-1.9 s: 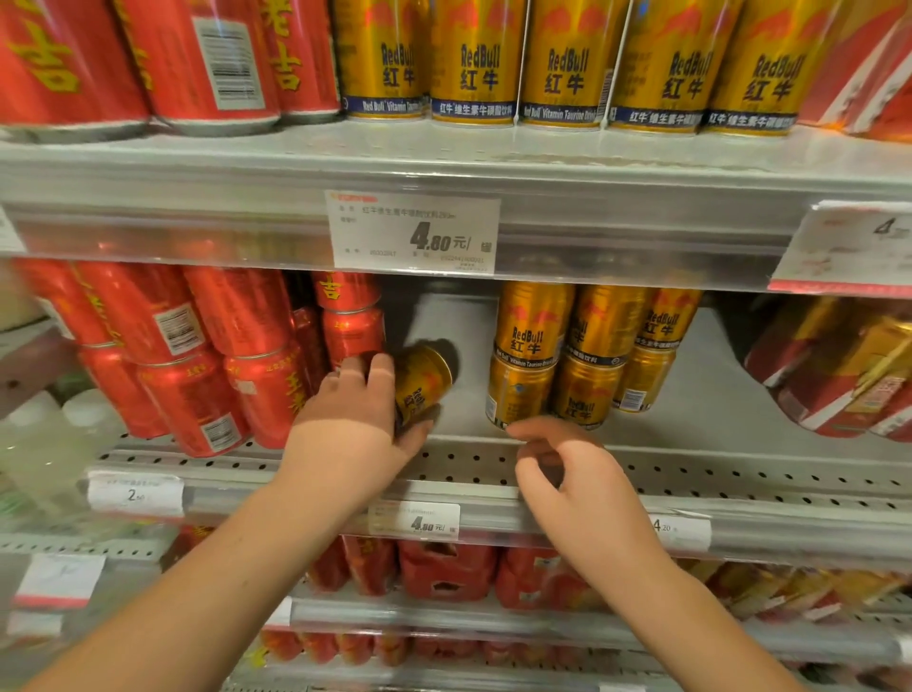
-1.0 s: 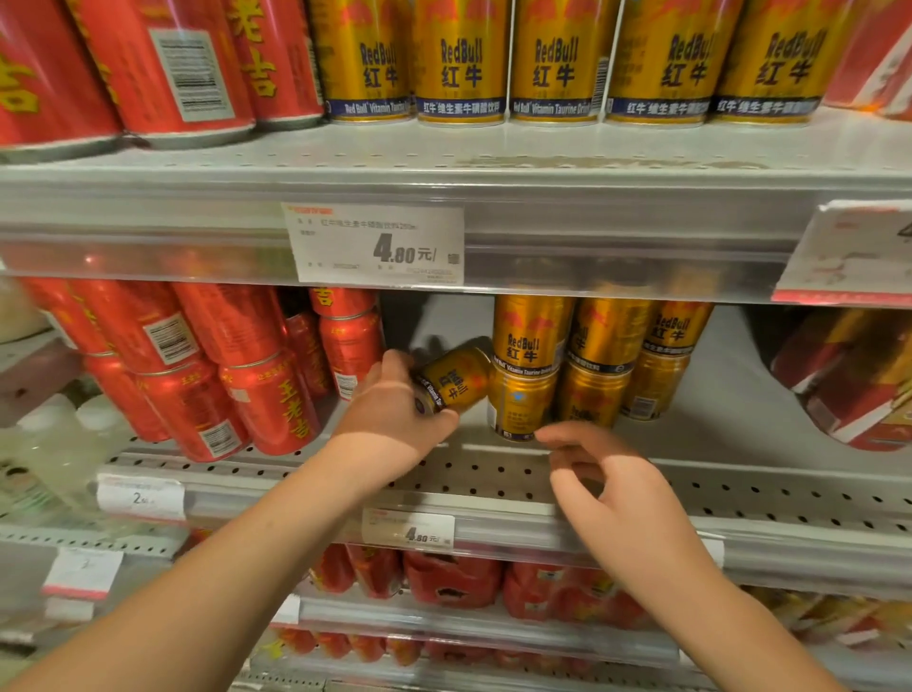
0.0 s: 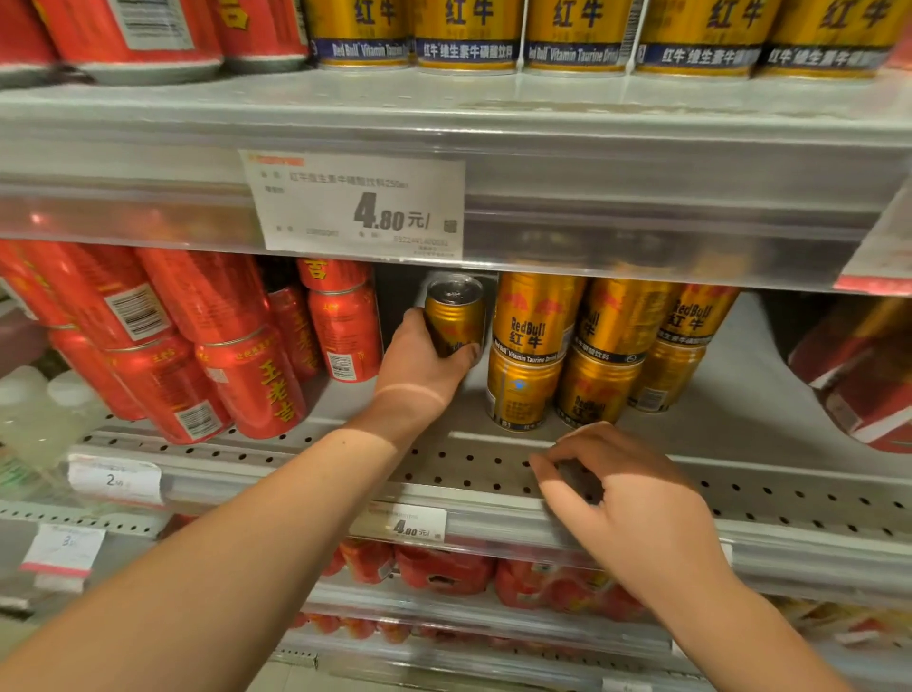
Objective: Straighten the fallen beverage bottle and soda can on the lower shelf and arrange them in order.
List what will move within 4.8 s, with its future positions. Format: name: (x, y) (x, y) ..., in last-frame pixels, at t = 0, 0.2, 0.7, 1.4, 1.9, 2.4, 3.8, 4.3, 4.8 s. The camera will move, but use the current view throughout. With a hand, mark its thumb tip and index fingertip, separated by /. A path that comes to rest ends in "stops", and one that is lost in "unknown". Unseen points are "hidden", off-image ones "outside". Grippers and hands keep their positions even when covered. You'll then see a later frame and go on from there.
stack of two gold Red Bull cans: (527, 354) (527, 354) (529, 349) (421, 337) (417, 331) (422, 331) (423, 328) (434, 327) (468, 305)
stack of two gold Red Bull cans: (608, 352) (608, 352) (610, 350) (502, 340) (502, 342) (508, 344) (519, 326) (514, 329) (510, 343)
left hand: (476, 345)/(440, 324) (466, 350)/(432, 327) (545, 383)/(514, 329) (445, 360)/(411, 310) (426, 339)/(414, 301) (427, 376)/(406, 304) (435, 358)/(417, 306) (429, 377)/(397, 350) (458, 328)/(449, 294)
right hand: (543, 467)/(546, 472) (556, 468)/(548, 475) (590, 407)/(637, 348) (475, 380)/(510, 336) (480, 371)/(515, 336) (479, 403)/(523, 357) (510, 396)/(546, 366) (483, 380)/(528, 335) (499, 405)/(507, 346)

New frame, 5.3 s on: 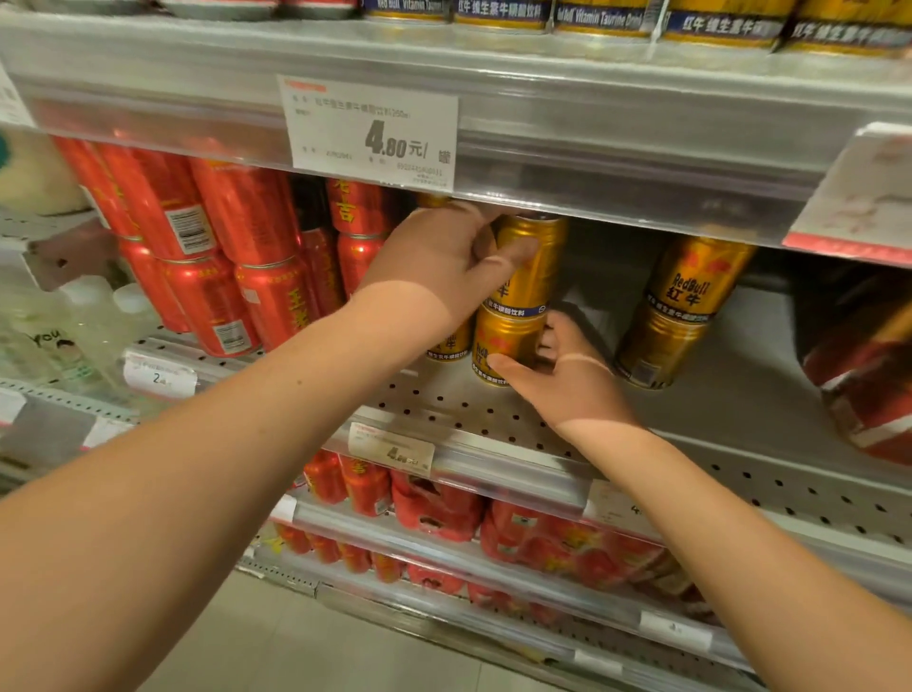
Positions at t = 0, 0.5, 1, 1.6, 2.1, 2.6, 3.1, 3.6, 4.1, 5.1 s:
stack of two gold Red Bull cans: (450, 340) (450, 340) (450, 340) (450, 340) (450, 340) (450, 340) (450, 340) (450, 340) (450, 340) (450, 289)
stack of two gold Red Bull cans: (516, 301) (529, 254) stops
stack of two gold Red Bull cans: (678, 311) (678, 311) (692, 305) (650, 320) (618, 318) (593, 307) (591, 310) (586, 308) (588, 313) (587, 319)
left hand: (533, 236)/(499, 255) (585, 327)/(620, 279) (727, 264)/(719, 221) (681, 284)/(669, 225) (639, 271)/(629, 218) (611, 260)/(602, 206) (607, 252)/(599, 220) (447, 347)/(447, 359) (505, 355)/(472, 387) (448, 332)/(426, 295)
right hand: (488, 356)/(530, 307) (669, 354)/(704, 340) (646, 374)/(644, 340) (597, 407)/(625, 365) (566, 383)/(615, 350) (562, 396)/(581, 343) (554, 374)/(579, 339) (539, 372)/(594, 344) (557, 413)/(550, 406) (556, 366)/(587, 350)

